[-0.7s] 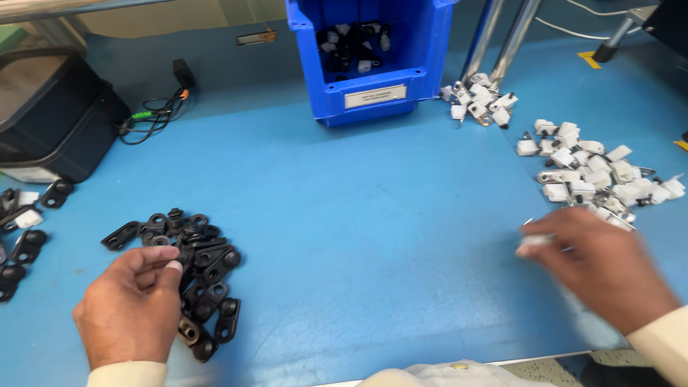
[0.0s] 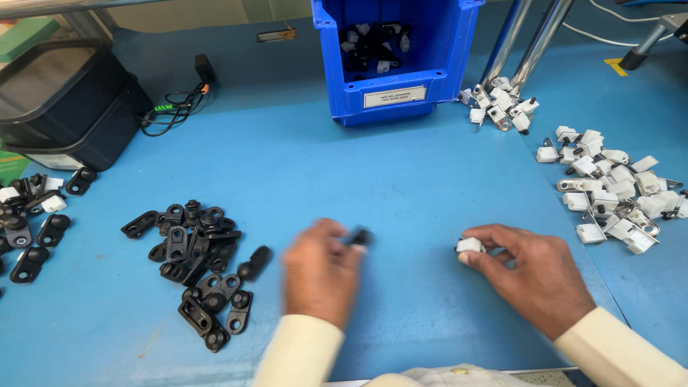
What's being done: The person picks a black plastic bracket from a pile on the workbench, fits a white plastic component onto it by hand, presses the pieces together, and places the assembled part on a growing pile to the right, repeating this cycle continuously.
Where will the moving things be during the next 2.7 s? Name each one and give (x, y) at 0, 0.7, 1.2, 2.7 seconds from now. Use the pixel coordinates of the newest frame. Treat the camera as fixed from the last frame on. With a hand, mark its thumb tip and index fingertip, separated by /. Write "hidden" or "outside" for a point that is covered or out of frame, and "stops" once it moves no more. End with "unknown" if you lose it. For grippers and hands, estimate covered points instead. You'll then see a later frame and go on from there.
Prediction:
black plastic bracket: (358, 238) (435, 276) (408, 263) (436, 286)
white plastic component with metal tab: (470, 246) (473, 249) (484, 249) (439, 274)
left hand: (359, 250)/(343, 230) (443, 290)/(428, 266) (399, 258)/(394, 245) (417, 262)/(421, 279)
right hand: (461, 257)/(468, 234) (462, 253)/(471, 236) (474, 259)/(482, 235) (438, 283)/(431, 260)

